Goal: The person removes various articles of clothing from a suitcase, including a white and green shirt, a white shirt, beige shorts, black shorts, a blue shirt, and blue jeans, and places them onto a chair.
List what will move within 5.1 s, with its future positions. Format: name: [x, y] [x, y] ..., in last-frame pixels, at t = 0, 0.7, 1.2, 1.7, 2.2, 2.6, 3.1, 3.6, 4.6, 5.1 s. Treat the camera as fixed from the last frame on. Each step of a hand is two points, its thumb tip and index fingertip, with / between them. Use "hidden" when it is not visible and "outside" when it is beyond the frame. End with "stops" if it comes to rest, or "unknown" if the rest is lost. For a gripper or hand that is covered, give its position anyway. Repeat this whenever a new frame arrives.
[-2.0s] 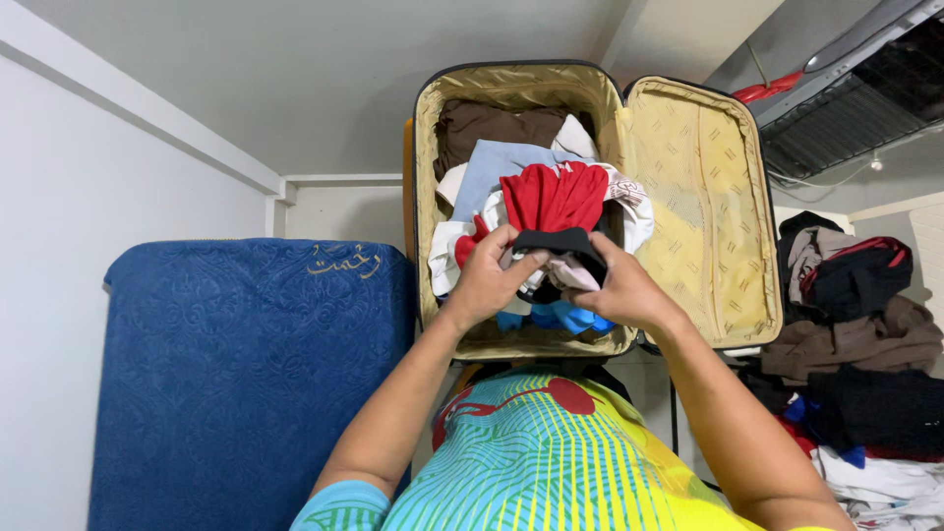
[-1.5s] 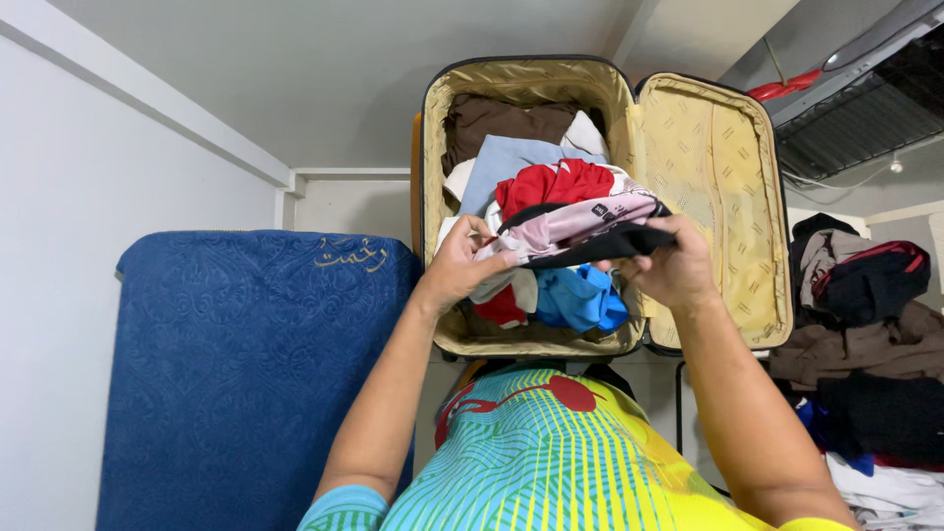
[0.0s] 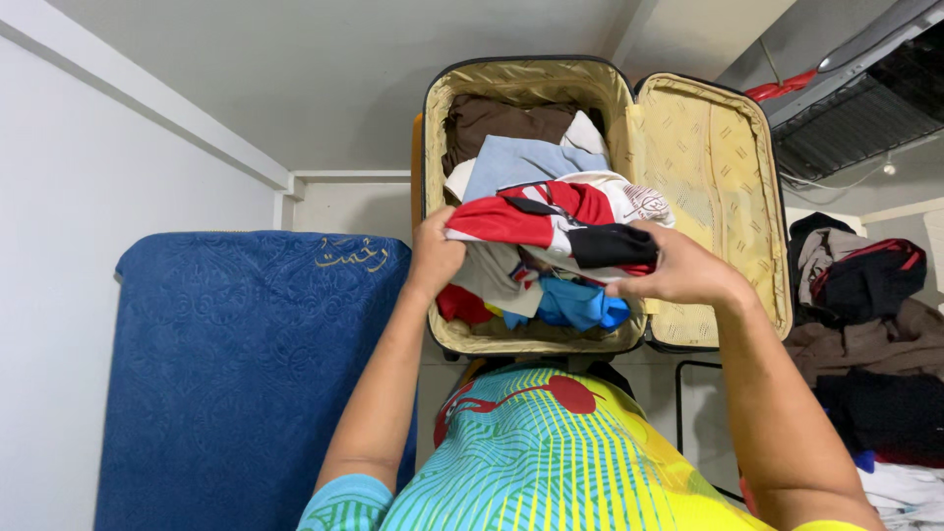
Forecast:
red and white shirt with black collar: [546, 229] [622, 229] [585, 194] [572, 187] [544, 159] [604, 201] [750, 257] [797, 342] [917, 472] [861, 449]
left hand: [463, 232]/[473, 216] [494, 251]/[489, 211] [521, 167]/[506, 155] [587, 136]/[585, 118] [442, 116]/[433, 115] [532, 225]/[503, 177] [658, 232]/[663, 207] [805, 335]/[837, 292] [822, 395]/[820, 382] [804, 380]/[796, 364]
right hand: [618, 281]/[615, 246] [717, 203]/[693, 170] [676, 165]/[665, 134] [587, 199]/[608, 109] [625, 188]/[621, 169] [663, 193]/[670, 164] [853, 305]/[875, 268] [760, 385]/[887, 334] outside [840, 445]/[883, 459]

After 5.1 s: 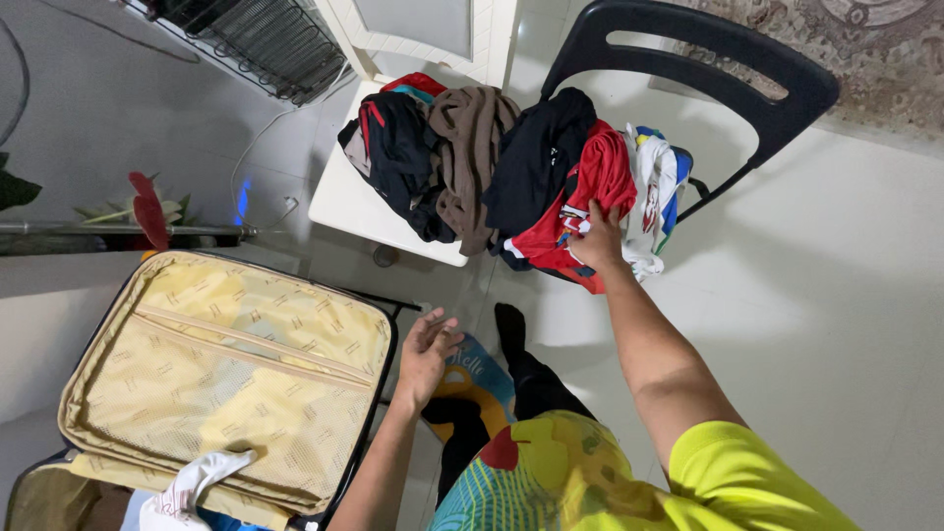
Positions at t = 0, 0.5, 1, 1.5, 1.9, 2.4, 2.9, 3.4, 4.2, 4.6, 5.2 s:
red and white shirt with black collar: [586, 204] [603, 193] stops
white shirt with black trim: [192, 487] [192, 487] [192, 487] [228, 520] [261, 515] outside outside outside outside outside outside
left hand: [445, 330]/[442, 312] [377, 374]/[378, 357] [250, 521]/[244, 506] outside outside outside outside outside outside outside outside
right hand: [568, 235]/[595, 195] [508, 310]/[504, 269] [309, 468]/[281, 438] [222, 504]/[203, 485] [240, 454]/[246, 428] outside/[224, 524] outside outside outside/[158, 523] outside/[131, 528] [190, 500]/[207, 489]

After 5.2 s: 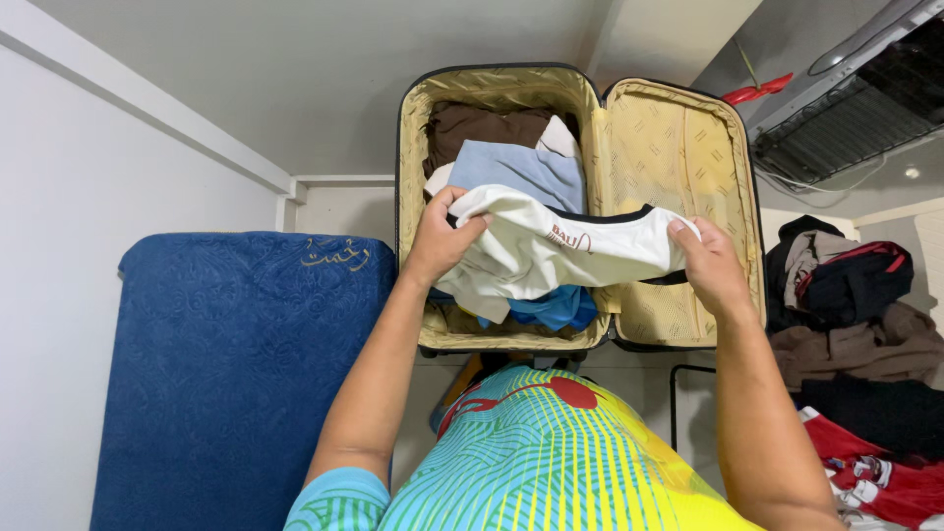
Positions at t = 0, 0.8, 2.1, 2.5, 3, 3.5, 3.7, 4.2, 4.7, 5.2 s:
white shirt with black trim: [546, 248] [586, 234] [582, 254] [607, 234] [647, 271] [762, 355] [757, 401] [828, 412] [858, 361] [866, 348]
left hand: [490, 215]/[485, 210] [601, 258]/[575, 171] [556, 274]/[557, 254] [607, 228]/[608, 175] [654, 310]/[651, 233] [781, 416]/[830, 332] [802, 445]/[844, 386] [843, 386]/[853, 367] [846, 358]/[849, 338] [777, 312]/[779, 290]
right hand: [676, 224]/[667, 229] [636, 202]/[632, 191] [644, 287]/[677, 222] [627, 236]/[619, 207] [727, 256]/[708, 226] [767, 376]/[828, 352] [832, 417]/[835, 393] [910, 431]/[940, 432] [892, 392]/[942, 407] [820, 358]/[843, 345]

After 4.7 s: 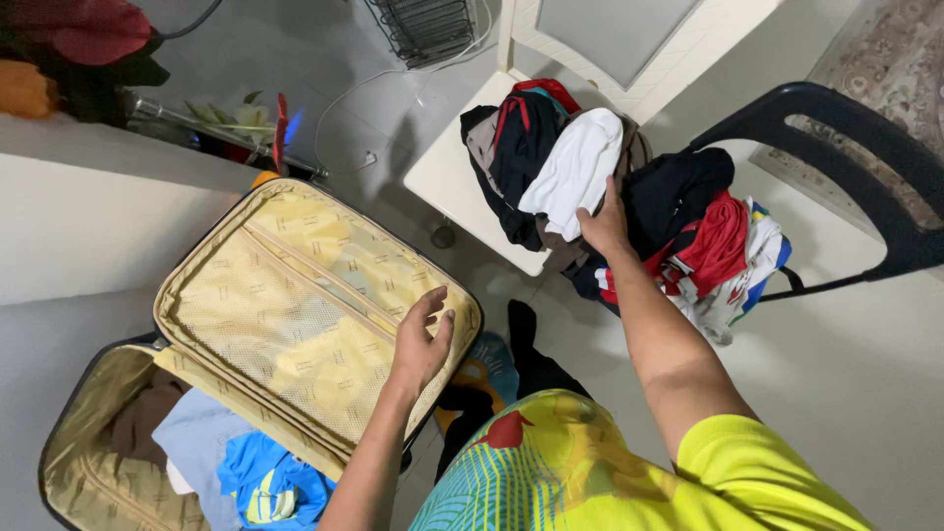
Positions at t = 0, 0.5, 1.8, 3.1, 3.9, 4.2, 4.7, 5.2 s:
bright blue shirt with yellow print: [273, 487] [273, 487] [264, 483] outside outside [229, 521] [227, 525] outside
left hand: [451, 313]/[444, 288] [368, 356]/[358, 334] outside outside outside outside outside outside
right hand: [576, 208]/[614, 173] [483, 283]/[491, 248] [294, 507]/[272, 466] [251, 514]/[253, 496] outside [195, 506]/[211, 498] [247, 506]/[254, 488] outside/[187, 504]

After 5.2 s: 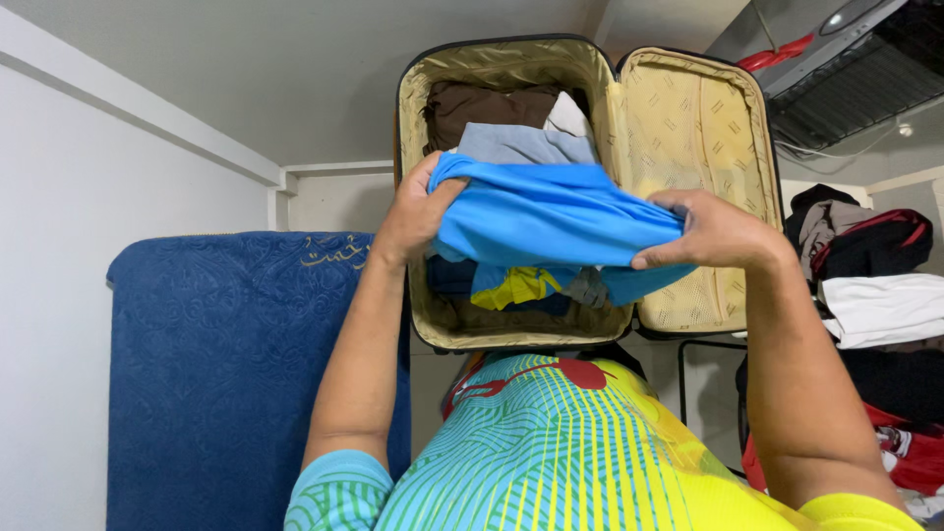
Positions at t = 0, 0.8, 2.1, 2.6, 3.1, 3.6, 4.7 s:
bright blue shirt with yellow print: [553, 218] [620, 178] outside outside outside outside [909, 328]
left hand: [461, 176]/[472, 165] [577, 219]/[555, 188] outside outside [845, 341]/[854, 328] [896, 341]/[907, 326] [525, 280]/[521, 234]
right hand: [642, 243]/[644, 218] [658, 188]/[650, 134] [903, 404]/outside [921, 397]/[943, 386] [942, 451]/outside outside [606, 259]/[607, 228]

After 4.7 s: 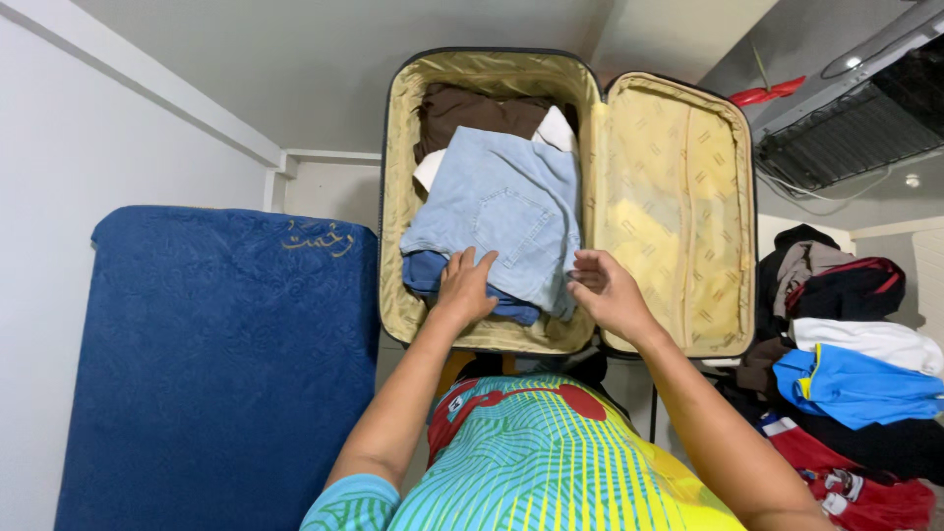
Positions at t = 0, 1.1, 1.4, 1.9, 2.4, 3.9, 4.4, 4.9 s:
light blue denim shorts: [504, 214] [522, 195] [526, 214] [510, 232] [529, 212] [535, 210] [526, 202] [536, 199]
left hand: [494, 298]/[495, 252] [538, 279]/[498, 199] [499, 285]/[490, 264] [445, 314]/[434, 303] [532, 276]/[525, 238] [505, 197]/[520, 183] [554, 246]/[500, 167] [481, 194]/[511, 187]
right hand: [571, 285]/[576, 255] [514, 261]/[509, 225] [524, 313]/[510, 254] [587, 266]/[597, 267] [591, 182]/[573, 162] [555, 262]/[563, 248] [551, 292]/[548, 239] [532, 233]/[560, 167]

